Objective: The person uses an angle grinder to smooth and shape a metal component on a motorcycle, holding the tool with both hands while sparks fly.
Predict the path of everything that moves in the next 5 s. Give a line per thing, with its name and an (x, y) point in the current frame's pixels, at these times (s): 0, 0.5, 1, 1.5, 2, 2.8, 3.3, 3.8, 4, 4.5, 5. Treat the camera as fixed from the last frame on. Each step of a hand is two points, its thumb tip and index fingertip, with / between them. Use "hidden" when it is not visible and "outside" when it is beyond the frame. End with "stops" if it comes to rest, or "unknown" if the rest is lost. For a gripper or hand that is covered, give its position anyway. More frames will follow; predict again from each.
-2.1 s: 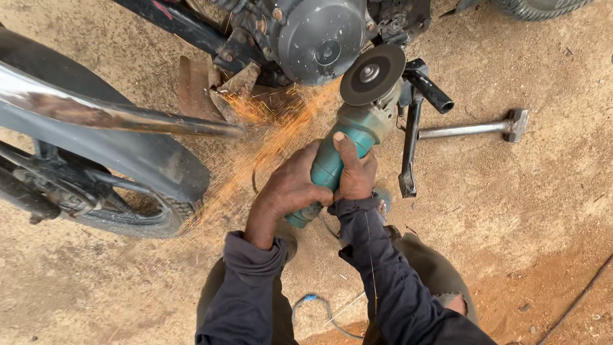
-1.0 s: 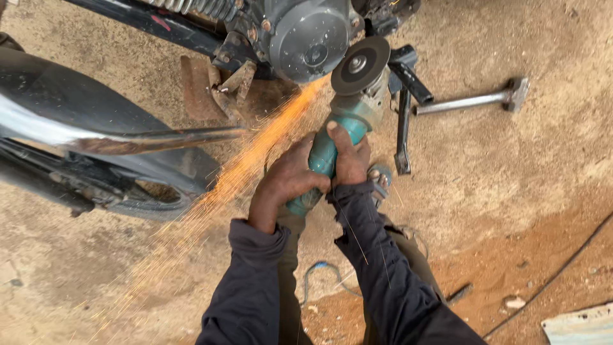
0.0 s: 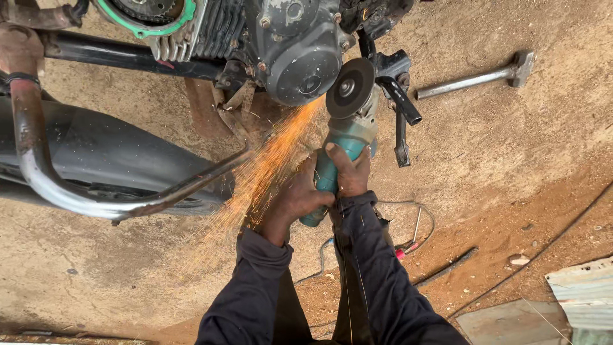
teal angle grinder: (345, 141) (338, 145) (337, 145) (336, 142) (338, 144) (328, 140) (322, 140) (319, 136) (321, 135) (325, 137) (320, 131)
left hand: (330, 201)/(316, 150) (335, 200)/(321, 149) (341, 199)/(322, 149) (344, 194)/(323, 148) (341, 194)/(317, 149) (332, 197)/(304, 156) (333, 200)/(299, 158) (333, 198)/(295, 164) (334, 199)/(297, 163) (333, 196)/(301, 160) (323, 183)/(298, 152)
right hand: (332, 144)/(340, 131) (327, 152)/(345, 135) (320, 155)/(341, 137) (323, 151)/(336, 137) (322, 155)/(333, 138) (322, 156)/(326, 141) (317, 156)/(321, 138) (319, 155)/(306, 145) (322, 153)/(311, 141) (318, 155)/(312, 140) (314, 145)/(314, 134)

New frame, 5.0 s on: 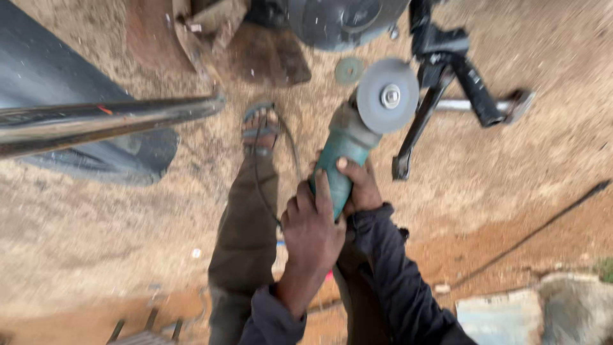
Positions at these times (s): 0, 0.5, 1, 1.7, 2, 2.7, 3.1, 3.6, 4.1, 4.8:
teal angle grinder: (349, 146) (349, 143) (351, 145) (358, 147) (376, 148) (401, 142) (399, 142) (394, 153) (386, 144) (375, 159)
left hand: (336, 213)/(318, 171) (362, 222)/(308, 176) (378, 239)/(317, 190) (360, 235)/(336, 186) (345, 191)/(333, 133) (391, 179)/(370, 120) (392, 170)/(367, 116) (383, 184)/(367, 133) (373, 184)/(362, 127) (368, 206)/(357, 132)
right hand: (342, 165)/(332, 145) (360, 165)/(328, 146) (373, 171)/(328, 152) (340, 179)/(335, 145) (358, 167)/(380, 131) (370, 156)/(407, 128) (370, 155)/(405, 127) (372, 150)/(406, 122) (375, 147)/(405, 120) (343, 162)/(376, 137)

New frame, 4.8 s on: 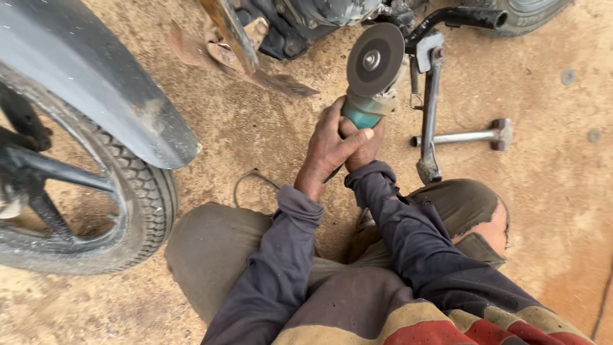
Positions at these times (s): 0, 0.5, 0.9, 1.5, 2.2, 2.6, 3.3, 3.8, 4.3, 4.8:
teal angle grinder: (365, 107) (360, 113) (360, 118) (369, 110) (371, 108) stops
left hand: (370, 131)/(347, 95) (367, 162)/(344, 105) (371, 173)/(329, 121) (382, 166)/(329, 114) (389, 158)/(339, 107) (389, 155)/(338, 106) (388, 151)/(338, 105) (391, 152)/(351, 100) (388, 158)/(343, 110) (389, 158)/(345, 108)
right hand: (343, 119)/(362, 104) (348, 123)/(358, 105) (361, 127)/(331, 123) (382, 118)/(345, 103) (380, 113)/(343, 102) (382, 109)/(346, 96) stops

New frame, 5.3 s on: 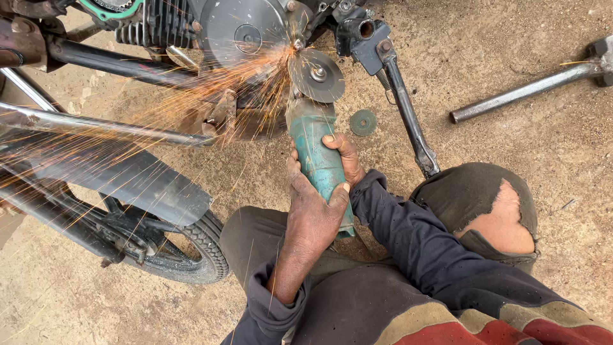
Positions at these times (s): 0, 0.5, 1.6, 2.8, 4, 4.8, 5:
teal angle grinder: (313, 140) (317, 142) (317, 137) (317, 139) (323, 153) (315, 95) (333, 71)
left hand: (344, 189)/(288, 155) (346, 193)/(291, 161) (345, 187)/(292, 153) (345, 192)/(293, 158) (348, 211)/(305, 180) (353, 150)/(320, 152) (373, 126)/(345, 140)
right hand: (325, 139)/(294, 141) (328, 144)/(297, 146) (328, 139)/(297, 143) (326, 142)/(298, 144) (325, 166)/(307, 168) (291, 84)/(297, 92) (306, 67)/(319, 73)

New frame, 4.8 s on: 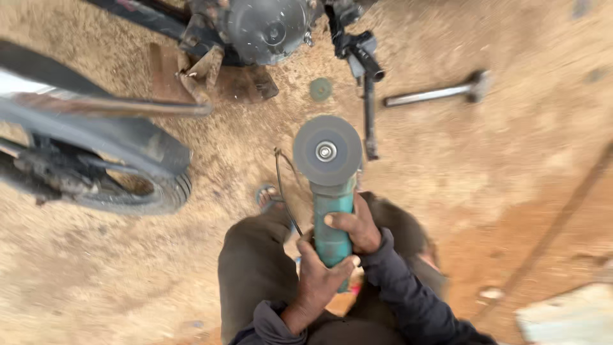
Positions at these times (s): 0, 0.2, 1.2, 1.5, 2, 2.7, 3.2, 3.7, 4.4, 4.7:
teal angle grinder: (332, 198) (361, 204) (323, 188) (328, 188) (327, 187) (310, 200) (315, 183) (317, 160) (313, 148) (313, 146)
left hand: (354, 260)/(316, 231) (386, 276)/(347, 243) (360, 234)/(325, 204) (356, 239)/(337, 210) (344, 243)/(330, 209) (349, 256)/(300, 240) (346, 227)/(314, 212) (342, 210)/(320, 183) (338, 199)/(312, 172) (338, 198)/(307, 172)
right hand: (331, 219)/(320, 196) (357, 230)/(350, 204) (319, 194)/(330, 189) (322, 198)/(329, 190) (316, 197)/(327, 189) (304, 221)/(312, 211) (309, 203)/(314, 187) (307, 181)/(315, 172) (304, 170)/(313, 158) (303, 170)/(314, 155)

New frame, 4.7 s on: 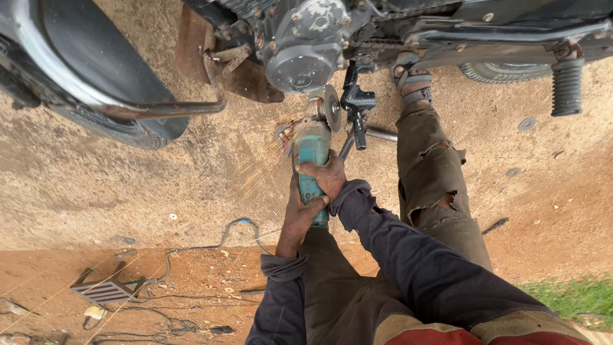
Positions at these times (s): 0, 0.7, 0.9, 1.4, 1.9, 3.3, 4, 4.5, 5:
teal angle grinder: (314, 149) (313, 148) (313, 148) (315, 149) (316, 148) (320, 152) (319, 154) (315, 162) (314, 168)
left hand: (326, 200)/(302, 169) (322, 198)/(306, 174) (323, 198)/(308, 174) (325, 198)/(308, 174) (327, 197)/(314, 175) (333, 200)/(317, 173) (333, 202)/(313, 176) (330, 213)/(311, 185) (325, 221)/(311, 194)
right hand: (301, 167)/(311, 154) (299, 166)/(306, 152) (300, 166)/(311, 147) (300, 168)/(312, 152) (301, 167)/(313, 149) (303, 172)/(315, 149) (306, 175)/(318, 153) (303, 182)/(321, 164) (303, 189)/(324, 166)

